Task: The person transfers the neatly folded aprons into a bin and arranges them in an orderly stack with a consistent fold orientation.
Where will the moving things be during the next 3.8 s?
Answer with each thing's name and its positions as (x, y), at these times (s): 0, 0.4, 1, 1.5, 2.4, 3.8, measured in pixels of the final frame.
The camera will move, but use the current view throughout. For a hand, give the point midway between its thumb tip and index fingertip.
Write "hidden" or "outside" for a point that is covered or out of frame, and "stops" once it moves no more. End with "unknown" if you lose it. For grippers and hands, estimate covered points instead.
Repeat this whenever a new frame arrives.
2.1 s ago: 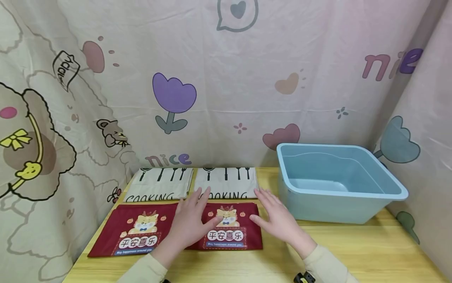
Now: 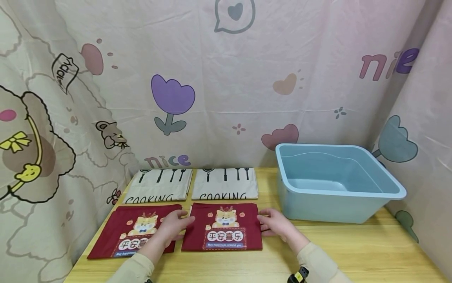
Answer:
folded red apron with cartoon print: (224, 226) (225, 226) (226, 226) (225, 222) (225, 209) (247, 177)
left hand: (185, 217) (185, 218) (185, 220) (182, 216) (179, 202) (195, 171)
right hand: (255, 218) (254, 219) (254, 218) (253, 214) (255, 201) (283, 164)

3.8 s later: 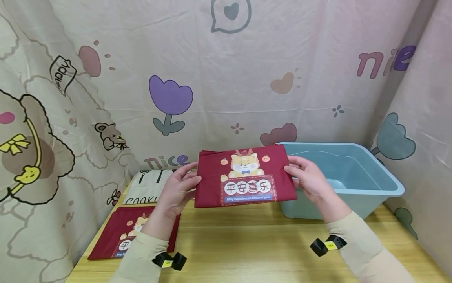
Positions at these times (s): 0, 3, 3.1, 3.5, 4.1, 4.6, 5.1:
folded red apron with cartoon print: (244, 176) (329, 164) (313, 184) stops
left hand: (194, 171) (288, 152) (287, 152) (291, 154) (289, 161) (277, 172) (264, 178)

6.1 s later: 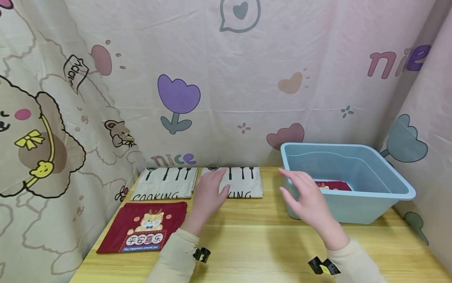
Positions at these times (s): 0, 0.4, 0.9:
left hand: (223, 177) (204, 180) (183, 189)
right hand: (277, 182) (260, 194) (248, 204)

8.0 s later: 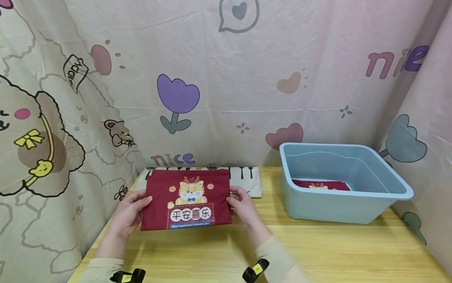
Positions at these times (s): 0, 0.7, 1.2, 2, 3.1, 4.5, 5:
folded red apron with cartoon print: (188, 199) (209, 192) (221, 188) (243, 174) (289, 158) (335, 158) (337, 160)
left hand: (145, 196) (166, 189) (177, 186) (197, 173) (242, 154) (292, 152) (295, 154)
right hand: (221, 196) (245, 188) (258, 185) (283, 172) (330, 151) (374, 149) unknown

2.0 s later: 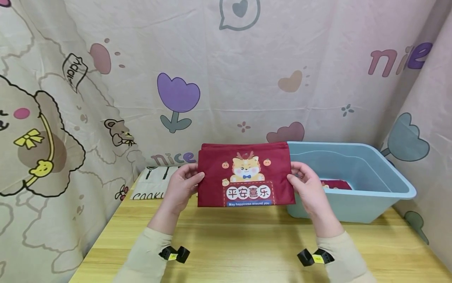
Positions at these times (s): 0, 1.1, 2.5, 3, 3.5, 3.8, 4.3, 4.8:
folded red apron with cartoon print: (245, 175) (291, 158) (338, 157) (340, 160) (328, 181) stops
left hand: (198, 172) (243, 154) (294, 152) (296, 153) (295, 150) (298, 150) (297, 156) (288, 161)
right hand: (285, 171) (332, 150) (377, 148) unknown

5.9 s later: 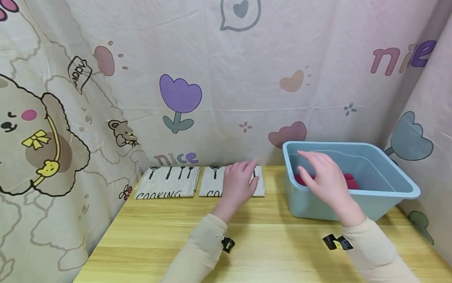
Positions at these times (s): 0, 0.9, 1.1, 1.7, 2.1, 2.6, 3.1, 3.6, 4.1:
folded white COOKING apron: (221, 182) (221, 182) (221, 182) (221, 182) (221, 182) (221, 182) (230, 179) (232, 182) (235, 186)
left hand: (253, 169) (221, 164) (216, 163) (205, 168) (202, 169) (201, 169) (201, 169) (202, 173) (202, 179)
right hand: (297, 162) (256, 173) (254, 173) (257, 174) (258, 173) (259, 171) (258, 172) (261, 176) (262, 179)

